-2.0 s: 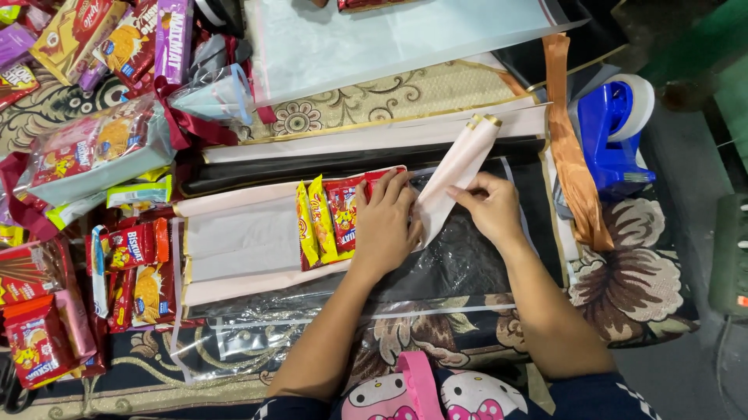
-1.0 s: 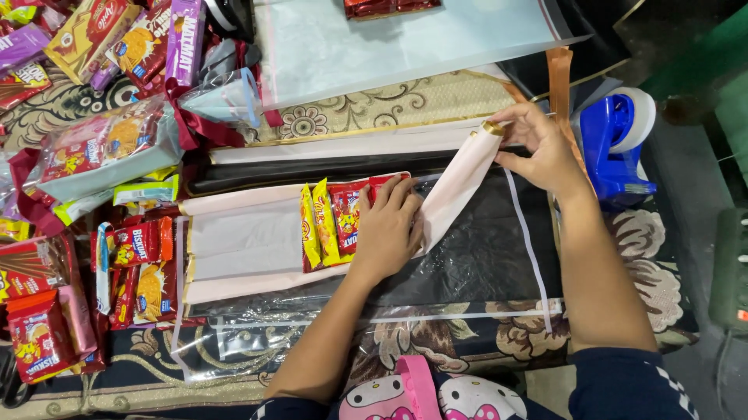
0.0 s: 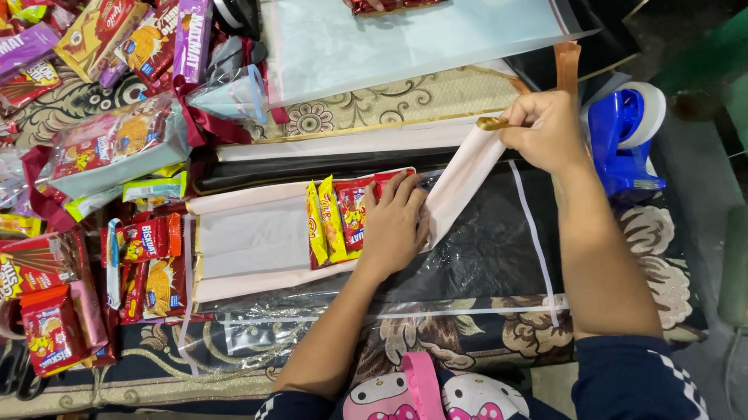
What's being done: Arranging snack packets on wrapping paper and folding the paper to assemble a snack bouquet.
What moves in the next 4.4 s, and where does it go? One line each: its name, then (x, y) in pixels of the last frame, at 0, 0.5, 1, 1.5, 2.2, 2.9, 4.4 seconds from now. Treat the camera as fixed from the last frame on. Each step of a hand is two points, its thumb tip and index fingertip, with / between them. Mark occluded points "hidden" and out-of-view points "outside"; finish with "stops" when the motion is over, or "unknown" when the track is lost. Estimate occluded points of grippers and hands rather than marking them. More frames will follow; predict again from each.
left hand: (424, 216)/(425, 199) (424, 216)/(425, 199) (426, 215)/(427, 201) (426, 209)/(433, 201) (417, 216)/(417, 174) (402, 202)/(403, 174) (425, 231)/(426, 211)
right hand: (506, 135)/(507, 132) (447, 217)/(450, 223) (454, 227)/(443, 219) (433, 209)/(434, 212) (432, 208)/(435, 215) (424, 214)/(430, 217) (430, 227)/(443, 227)

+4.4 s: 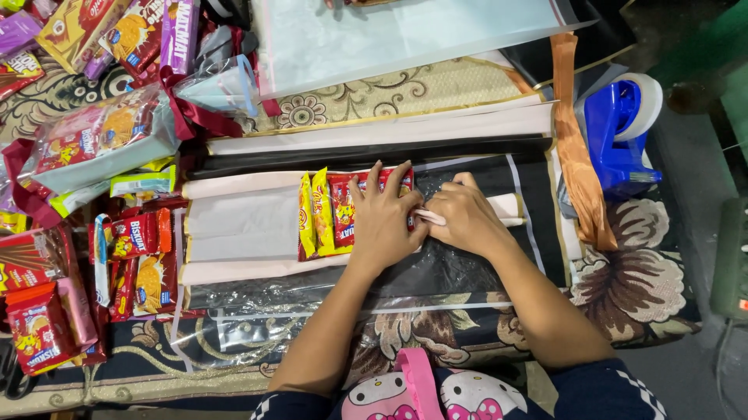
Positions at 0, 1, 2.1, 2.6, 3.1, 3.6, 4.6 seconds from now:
strip of clear tape: hidden hidden hidden hidden (644, 160) (644, 156) (633, 190)
right hand: (425, 221)/(438, 222) (504, 212)/(495, 202) (539, 208)/(557, 200) (520, 199)/(533, 188) (656, 167)/(667, 162) (651, 162)/(650, 165) (654, 200)/(652, 203)

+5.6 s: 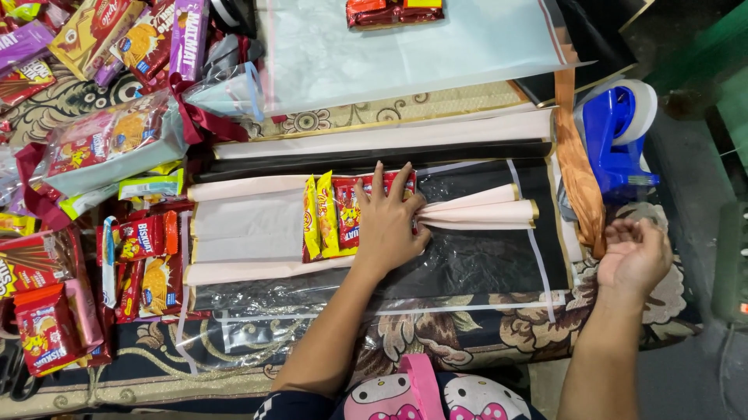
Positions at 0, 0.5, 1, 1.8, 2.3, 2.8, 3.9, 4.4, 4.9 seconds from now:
strip of clear tape: (621, 224) (609, 224) (558, 208) (425, 218) (425, 216) (426, 216) hidden hidden hidden
right hand: (640, 224)/(641, 225) (617, 220)/(615, 224) (562, 208)/(559, 212) (433, 224)/(423, 214) (431, 221)/(422, 210) (430, 222)/(436, 220) (427, 215)/(424, 174) (428, 216)/(424, 179) (430, 217)/(425, 182)

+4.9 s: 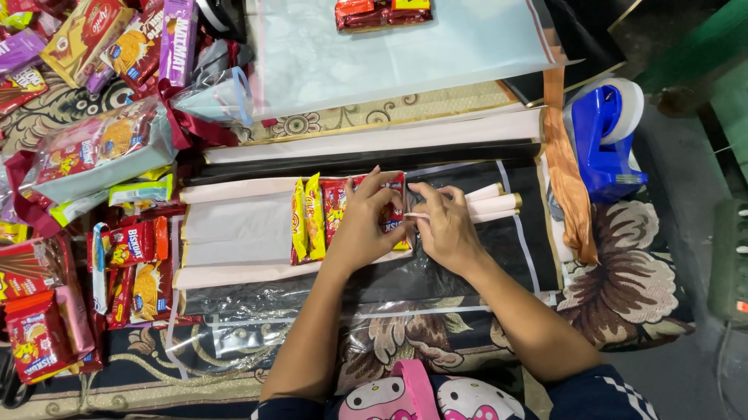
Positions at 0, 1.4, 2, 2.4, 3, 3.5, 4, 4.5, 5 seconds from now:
left hand: (408, 228)/(403, 211) (410, 198)/(415, 197) (411, 214)/(414, 216) (408, 201)/(412, 206) (407, 198)/(413, 196) (412, 200)/(422, 181) (361, 194)/(360, 170) (302, 187)/(297, 174) (324, 185)/(311, 171)
right hand: (418, 220)/(411, 185) (415, 215)/(421, 211) (417, 214)/(422, 212) (420, 216)/(422, 212) (412, 214)/(414, 208) (412, 214)/(415, 209) (414, 214)/(413, 212) (415, 212)/(411, 217) (427, 210)/(426, 205)

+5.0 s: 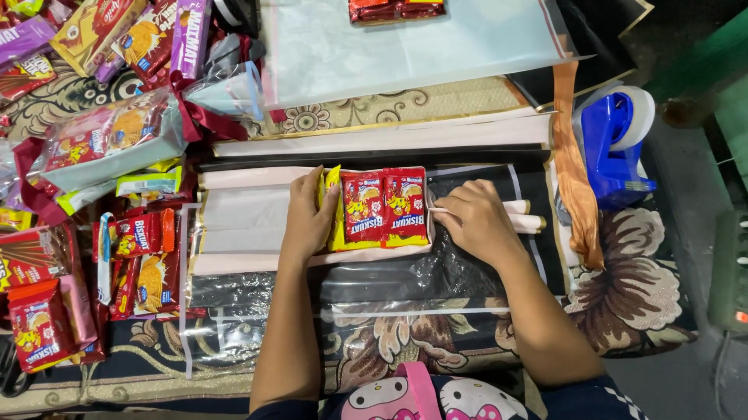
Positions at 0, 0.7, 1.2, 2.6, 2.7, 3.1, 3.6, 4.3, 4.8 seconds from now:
right hand: (437, 212)/(436, 207) (435, 206)/(427, 212) (439, 220)/(433, 207) (444, 221)/(443, 189) (455, 220)/(456, 184) (485, 202)/(482, 197) (490, 207)/(480, 198) (491, 216)/(492, 206) (509, 203)/(536, 180)

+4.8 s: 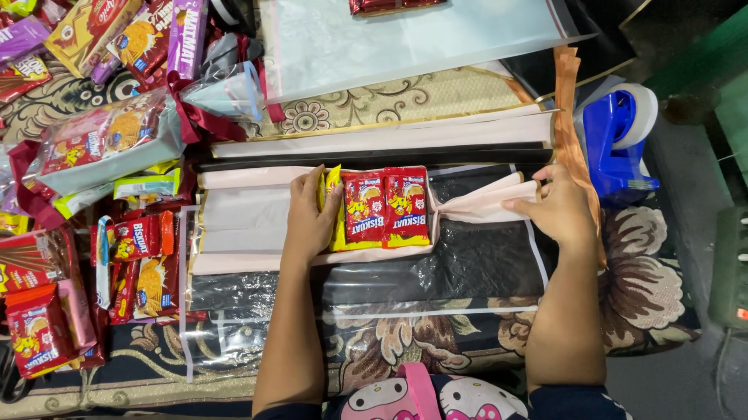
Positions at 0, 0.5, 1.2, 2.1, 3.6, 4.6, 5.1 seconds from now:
right hand: (511, 204)/(538, 181) (524, 202)/(516, 191) (516, 220)/(512, 198) (442, 218)/(438, 206) (441, 226)/(440, 201) (438, 224)/(438, 216) (448, 226)/(448, 195)

